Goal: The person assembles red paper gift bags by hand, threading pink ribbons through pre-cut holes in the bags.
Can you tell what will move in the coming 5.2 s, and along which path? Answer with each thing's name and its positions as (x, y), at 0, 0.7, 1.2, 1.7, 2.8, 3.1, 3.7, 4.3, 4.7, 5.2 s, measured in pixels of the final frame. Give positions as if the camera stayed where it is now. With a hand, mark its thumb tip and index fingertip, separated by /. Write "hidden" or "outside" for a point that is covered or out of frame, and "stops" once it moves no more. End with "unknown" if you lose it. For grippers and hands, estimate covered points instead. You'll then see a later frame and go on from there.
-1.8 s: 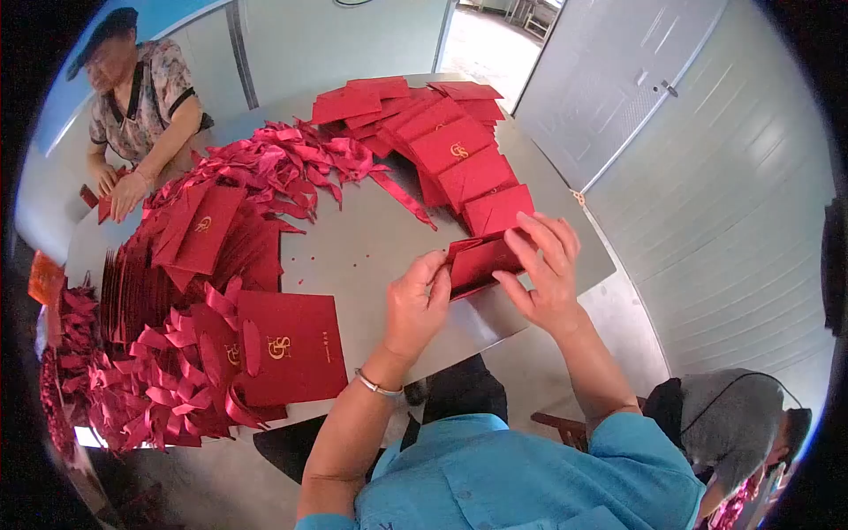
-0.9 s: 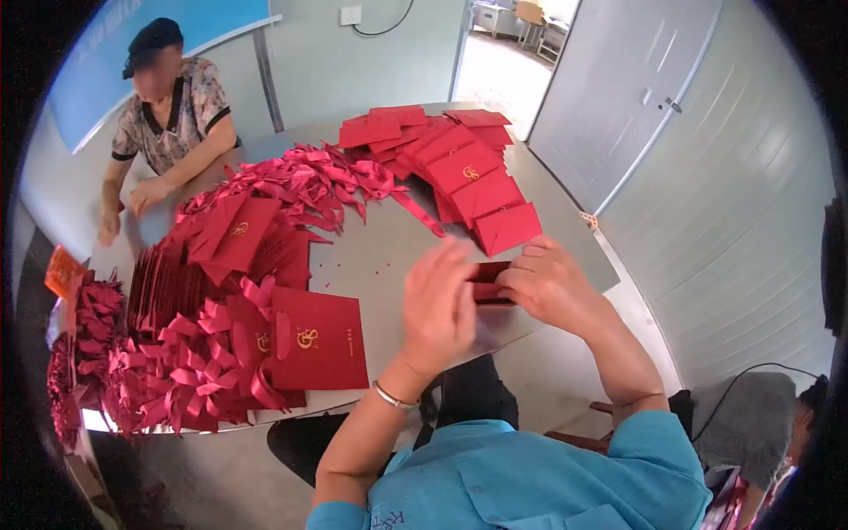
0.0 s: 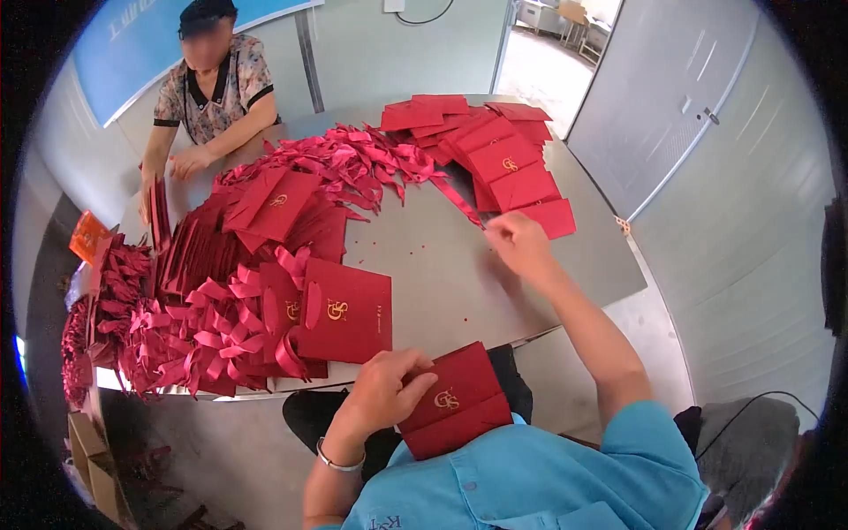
red paper gift bag: (452, 401) (454, 398) (445, 399) (436, 392) (426, 410) (422, 410) (416, 410) stops
pink ribbon: (448, 192) (463, 224) (464, 222) (505, 282) (431, 318) (425, 319) (417, 322) (423, 317) (417, 323) (415, 323)
left hand: (433, 377)/(427, 368) (442, 373)/(437, 362) (432, 368)/(428, 361) (418, 359)/(419, 352) (410, 377)/(407, 358) (409, 377)/(400, 359) (405, 381)/(390, 362) (409, 381)/(386, 362) (413, 383)/(391, 365) (415, 385)/(395, 366)
right hand: (490, 234)/(493, 227) (520, 264)/(518, 262) (562, 246)/(563, 233) (496, 268)/(494, 253) (426, 351)/(424, 348) (424, 349)/(421, 345) (414, 352)/(412, 349) (417, 346)/(416, 343) (414, 350)/(413, 348) (414, 352)/(413, 349)

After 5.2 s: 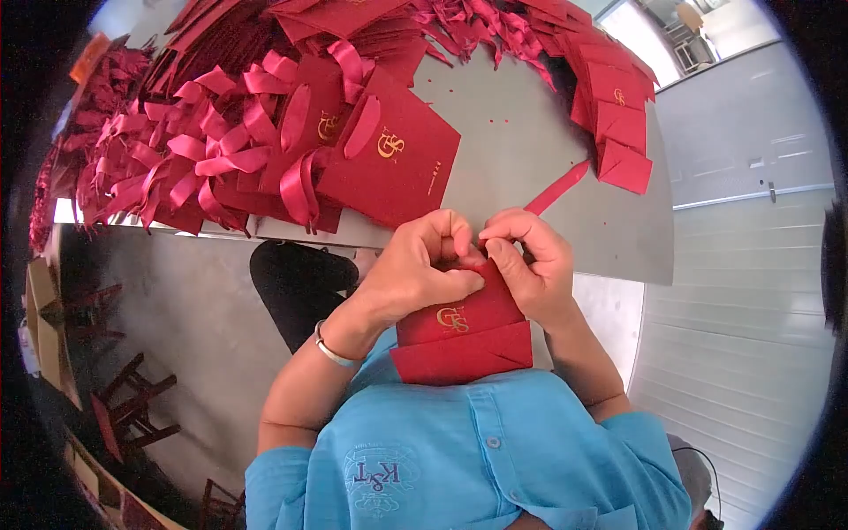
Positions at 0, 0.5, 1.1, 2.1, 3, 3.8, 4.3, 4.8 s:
red paper gift bag: (461, 322) (458, 320) (455, 317) (455, 320) (474, 328) (503, 335) (510, 327) (495, 319)
pink ribbon: (537, 207) (538, 204) (534, 222) (533, 234) (548, 247) (570, 274) (556, 277) (550, 285)
left hand: (473, 286)/(457, 251) (460, 283)/(462, 257) (474, 276)/(463, 271) (463, 286)/(464, 266) (482, 285)/(486, 267) (512, 299)/(513, 282) (511, 296)/(513, 281) (498, 278)/(501, 260)
right hand: (491, 242)/(489, 237) (493, 237)/(490, 233) (503, 269)/(506, 265) (497, 277)/(493, 278) (516, 248)/(506, 238) (529, 287)/(486, 270) (528, 209)/(516, 185) (548, 261)/(541, 231)

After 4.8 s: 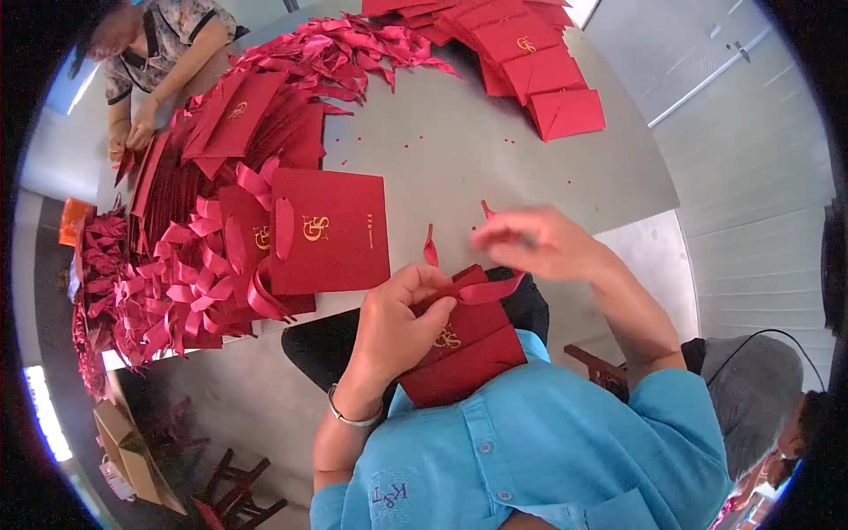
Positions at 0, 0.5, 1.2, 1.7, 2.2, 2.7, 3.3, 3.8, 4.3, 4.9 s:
red paper gift bag: (458, 339) (466, 333) (463, 335) (460, 335) (465, 337) (464, 336) (458, 334) (453, 336) (453, 341) (443, 355)
pink ribbon: (506, 285) (543, 287) (494, 289) (518, 273) (525, 257) (528, 223) (512, 253) (480, 291) (474, 293) (476, 302)
left hand: (448, 301)/(445, 283) (459, 287)/(458, 275) (453, 282)/(451, 274) (452, 282)/(448, 275) (458, 285)/(455, 276) (458, 281)/(455, 275) (452, 279)/(449, 273) (439, 284)/(445, 273) (432, 295)/(435, 272) (401, 341)/(408, 313)
right hand: (494, 264)/(478, 236) (562, 307)/(538, 265) (515, 306)/(520, 281) (534, 274)/(536, 264) (536, 222)/(517, 231) (558, 160)/(553, 166) (571, 162)/(550, 179) (495, 272)/(499, 260) (467, 270)/(461, 268) (470, 283)/(466, 285)

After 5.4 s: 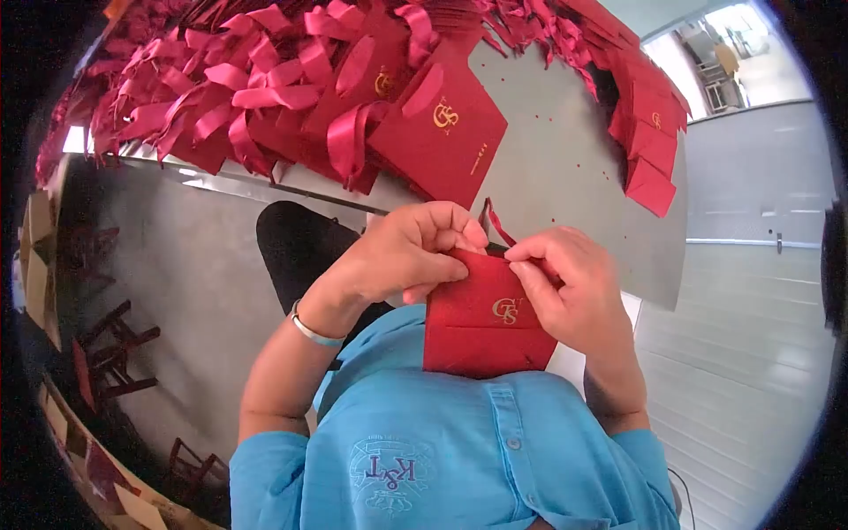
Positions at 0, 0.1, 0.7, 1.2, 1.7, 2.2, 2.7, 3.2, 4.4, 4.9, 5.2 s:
red paper gift bag: (488, 315) (481, 315) (478, 311) (477, 313) (477, 311) (472, 308) (468, 308) (466, 307) (485, 311) (515, 314) (512, 318)
pink ribbon: (509, 240) (497, 239) (487, 237) (488, 239) (488, 235) (484, 232) (478, 228) (502, 272) (532, 284) (566, 316) (546, 328)
left hand: (458, 277)/(476, 242) (452, 279)/(467, 245) (449, 275)/(457, 244) (456, 283)/(460, 247) (462, 274)/(464, 264) (452, 275)/(458, 260) (450, 268)/(461, 259) (448, 262)/(460, 255) (460, 269)/(472, 256) (476, 290)/(475, 267) (470, 284)/(471, 267)
right hand: (522, 261)/(523, 256) (515, 261)/(516, 258) (508, 258)/(509, 255) (505, 258)/(507, 255) (502, 256)/(504, 253) (497, 254)/(498, 249) (483, 257)/(480, 253) (487, 267)/(482, 262) (511, 246)/(499, 229) (506, 265)/(468, 245) (508, 278)/(481, 251)

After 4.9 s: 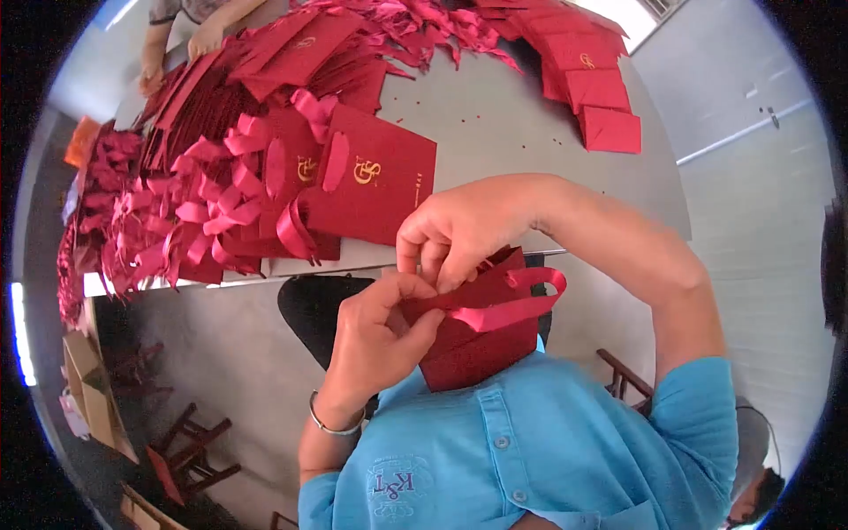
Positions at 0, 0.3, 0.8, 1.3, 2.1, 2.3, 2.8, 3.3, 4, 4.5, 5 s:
red paper gift bag: (477, 322) (481, 325) (496, 327) (496, 319) (473, 323) (475, 323) (476, 321) stops
pink ribbon: (527, 307) (515, 325) (490, 309) (492, 294) (448, 266) (445, 262) (464, 288) (479, 281) (480, 284) (480, 278) (483, 272)
left hand: (434, 313)/(425, 294) (430, 308)/(424, 294) (446, 320)/(442, 308) (454, 307)/(447, 284) (435, 285)/(438, 273) (439, 287)/(440, 276) (436, 290)/(437, 276) (431, 284)/(431, 269) (439, 296)/(437, 280) (437, 291)/(435, 271) (439, 283)/(439, 264)
right hand: (447, 284)/(413, 278) (457, 293)/(428, 277) (432, 165)/(427, 146) (516, 255)/(530, 253) (469, 289)/(466, 279) (470, 284)/(472, 276) (474, 289)/(477, 285) (514, 262)/(507, 252) (487, 236)/(497, 241) (494, 226)/(502, 231) (526, 280)/(525, 271)

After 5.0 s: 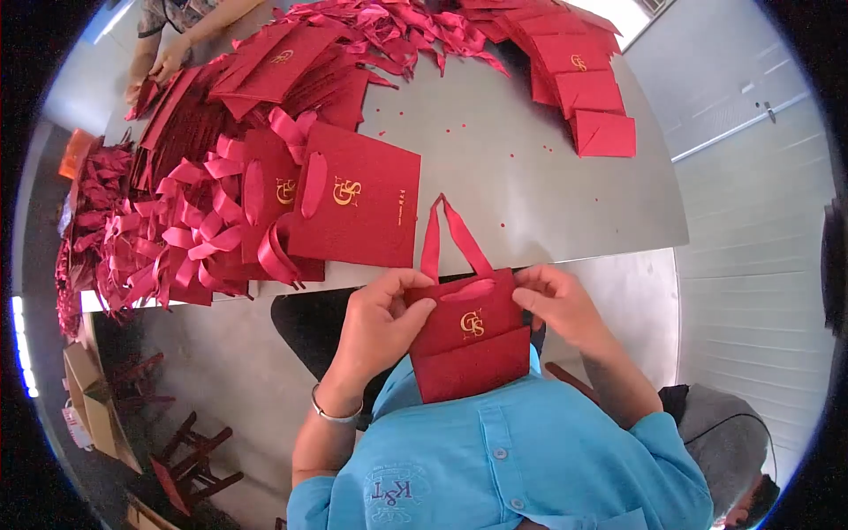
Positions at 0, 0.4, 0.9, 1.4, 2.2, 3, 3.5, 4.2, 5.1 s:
red paper gift bag: (468, 335) (483, 326) (497, 327) (495, 328) (507, 311) (497, 318) (512, 317) (535, 228) (540, 293)
pink ribbon: (470, 290) (466, 291) (492, 293) (484, 290) (497, 269) (480, 275) (492, 274) (474, 192) (481, 215)
left hand: (424, 304)/(424, 284) (430, 311)/(433, 290) (446, 314)/(461, 293) (446, 310)/(461, 290) (463, 274)/(469, 260) (454, 193)/(438, 183) (455, 183)/(441, 178) (482, 230)/(493, 227) (486, 275)/(498, 254)
right hand: (514, 297)/(514, 287) (499, 258)/(515, 245) (485, 275)/(453, 281) (465, 270)/(457, 273) (540, 287)/(536, 255) (531, 295)/(529, 266) (545, 296)/(542, 270) (494, 290)/(505, 254) (499, 238)/(511, 229)

